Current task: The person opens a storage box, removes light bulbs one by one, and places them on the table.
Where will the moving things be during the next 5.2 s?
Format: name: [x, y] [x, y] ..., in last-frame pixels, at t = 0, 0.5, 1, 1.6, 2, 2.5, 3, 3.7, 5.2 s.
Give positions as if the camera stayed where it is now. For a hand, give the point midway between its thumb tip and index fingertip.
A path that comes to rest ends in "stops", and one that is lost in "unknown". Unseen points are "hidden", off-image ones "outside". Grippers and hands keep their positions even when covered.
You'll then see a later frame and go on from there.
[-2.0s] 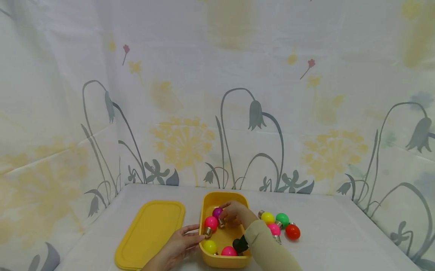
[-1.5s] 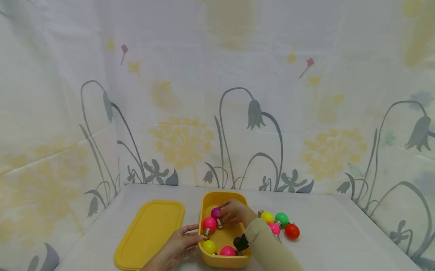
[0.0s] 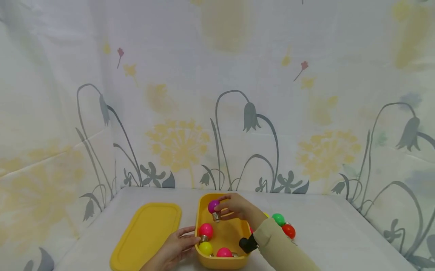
purple light bulb: [215, 209] [211, 212] [219, 218] [243, 216] [258, 218] [272, 223] [284, 235] [283, 239] [282, 238]
right hand: [217, 204] [214, 207] [221, 213] [245, 211] [260, 214] [274, 218] [284, 229] [284, 235] [263, 207]

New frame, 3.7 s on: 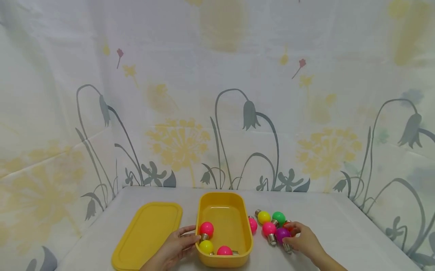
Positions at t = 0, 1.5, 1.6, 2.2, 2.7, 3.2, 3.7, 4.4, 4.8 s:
right hand: [285, 233] [263, 206] [261, 205] [247, 196] [231, 191] [214, 195] [210, 216] [210, 226] [211, 221]

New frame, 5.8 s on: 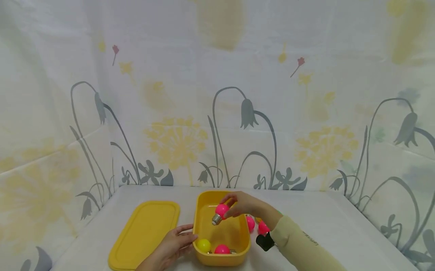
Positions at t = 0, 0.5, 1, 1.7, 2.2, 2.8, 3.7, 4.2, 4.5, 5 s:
pink light bulb: [221, 212] [229, 213] [241, 216] [260, 215] [274, 218] [288, 226] [300, 235] stops
right hand: [223, 210] [231, 211] [243, 213] [263, 213] [277, 216] [291, 223] [303, 232] [302, 232] [303, 231] [304, 226]

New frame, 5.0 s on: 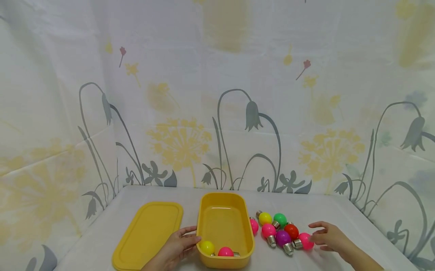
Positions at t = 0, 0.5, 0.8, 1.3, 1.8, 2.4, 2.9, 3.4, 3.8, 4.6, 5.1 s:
yellow light bulb: [207, 248] [207, 248] [207, 248] [207, 248] [207, 248] [207, 248] [207, 248] [207, 248] [207, 248] [209, 248] [209, 235]
right hand: [309, 231] [303, 224] [295, 220] [280, 214] [260, 206] [236, 201] [217, 200] [209, 220] [209, 241] [212, 245] [210, 232]

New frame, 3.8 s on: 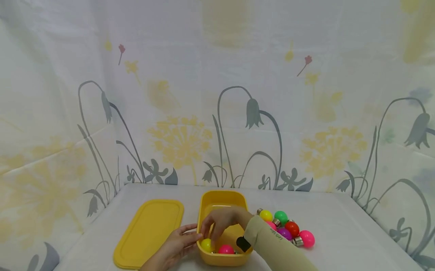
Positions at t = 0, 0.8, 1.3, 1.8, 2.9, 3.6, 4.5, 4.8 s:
yellow light bulb: [207, 245] [209, 246] [209, 232] [216, 212] [255, 205] [284, 210] [301, 214] [301, 216]
right hand: [209, 238] [212, 242] [211, 229] [218, 209] [256, 202] [286, 206] [305, 211] [305, 213]

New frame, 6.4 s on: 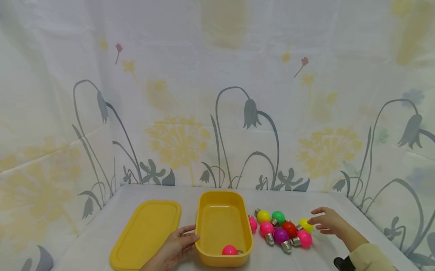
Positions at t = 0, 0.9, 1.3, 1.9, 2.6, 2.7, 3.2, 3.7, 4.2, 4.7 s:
pink light bulb: [230, 251] [230, 251] [230, 251] [230, 251] [230, 251] [230, 251] [230, 251] [230, 251] [228, 247] [230, 232]
right hand: [310, 216] [293, 205] [282, 208] [267, 211] [249, 218] [246, 220] [236, 234] [230, 247] [229, 244] [230, 229]

